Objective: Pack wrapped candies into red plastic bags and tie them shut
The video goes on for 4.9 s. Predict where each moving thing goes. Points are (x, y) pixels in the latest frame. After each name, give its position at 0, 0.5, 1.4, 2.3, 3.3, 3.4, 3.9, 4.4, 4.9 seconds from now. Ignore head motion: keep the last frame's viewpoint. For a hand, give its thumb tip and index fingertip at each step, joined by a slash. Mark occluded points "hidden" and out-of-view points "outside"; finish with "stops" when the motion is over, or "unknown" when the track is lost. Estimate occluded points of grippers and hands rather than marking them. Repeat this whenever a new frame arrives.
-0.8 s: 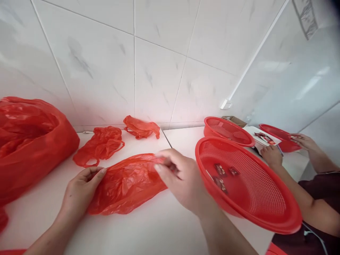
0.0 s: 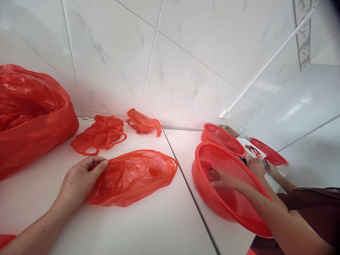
red plastic bag: (134, 178) (135, 178) (140, 177) (137, 179) (138, 179) (137, 179) (134, 181) (135, 178) (145, 163)
handful of dark red wrapped candies: hidden hidden (209, 147) (134, 178) (134, 178) (134, 178) (134, 178) (130, 178) (140, 164)
small red wrapped candy: hidden hidden hidden hidden (205, 180) (205, 167) (129, 171) (121, 172) hidden
left hand: (108, 163)/(106, 164) (109, 163)/(107, 164) (108, 162)/(108, 165) (104, 162)/(106, 167) (105, 163)/(107, 167) (105, 163)/(106, 167) (103, 164)/(105, 168) (102, 160)/(103, 160) (56, 127)/(59, 104)

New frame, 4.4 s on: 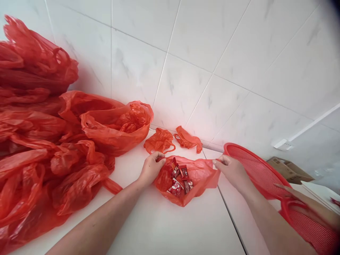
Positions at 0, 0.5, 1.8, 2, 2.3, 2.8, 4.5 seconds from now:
red plastic bag: (186, 180) (219, 171) (266, 202) (241, 198) (233, 192) (216, 190) (196, 183)
handful of dark red wrapped candies: (180, 180) (199, 168) (214, 194) (207, 192) (201, 191) (194, 188) hidden
left hand: (166, 159)/(165, 159) (169, 134)/(171, 123) (232, 146)/(252, 140) (217, 171)/(223, 161) (201, 157)/(201, 162) (201, 164)/(199, 166) unknown
right hand: (215, 161)/(221, 169) (258, 153)/(258, 151) (217, 155)/(214, 167) (220, 148)/(218, 165) (224, 153)/(211, 165) (206, 161)/(200, 157) (189, 189)/(190, 169)

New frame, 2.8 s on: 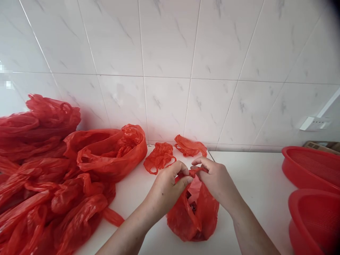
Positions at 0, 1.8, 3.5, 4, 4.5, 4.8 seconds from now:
red plastic bag: (193, 209) (192, 200) (160, 212) (22, 170) (44, 173) (65, 159)
right hand: (198, 171)/(192, 167) (191, 206)/(190, 181) unknown

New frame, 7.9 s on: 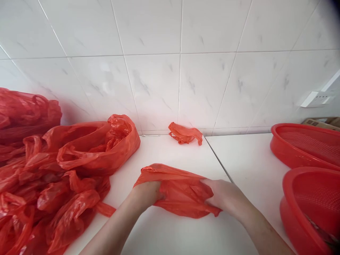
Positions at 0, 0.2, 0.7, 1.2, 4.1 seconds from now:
red plastic bag: (180, 191) (183, 195) (183, 189) (188, 192) (187, 186)
handful of red and white wrapped candies: (321, 230) (321, 230) (321, 230) (321, 230) (309, 195)
left hand: (166, 177)/(162, 181) (167, 202)/(168, 194) (161, 183)/(174, 171) (164, 169)/(166, 167) (162, 169)/(162, 163)
right hand: (214, 204)/(204, 197) (207, 188)/(207, 190) (203, 209)/(187, 198) (204, 177)/(198, 179) (317, 192)/(307, 187)

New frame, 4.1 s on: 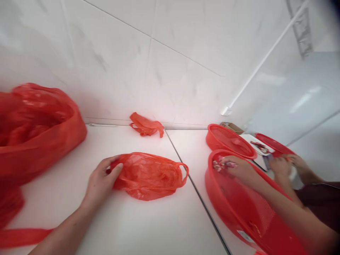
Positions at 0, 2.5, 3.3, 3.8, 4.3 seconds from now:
handful of red and white wrapped candies: (222, 165) (144, 178) stops
small dark red wrapped candy: hidden hidden hidden (188, 167) (148, 177)

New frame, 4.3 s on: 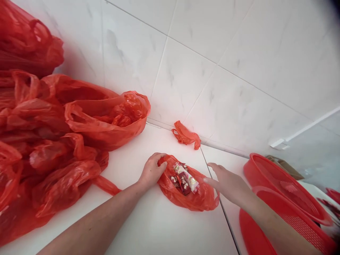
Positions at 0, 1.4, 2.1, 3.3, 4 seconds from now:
red plastic bag: (187, 186) (188, 167) (198, 169) (197, 188) (190, 185)
left hand: (164, 162)/(168, 156) (158, 149)/(159, 133) (174, 148)/(170, 134) (186, 168)/(187, 172) (180, 165)/(178, 167)
right hand: (207, 177)/(208, 167) (239, 141)/(241, 143) (252, 147)/(243, 149) (199, 153)/(189, 162) (192, 162)/(184, 161)

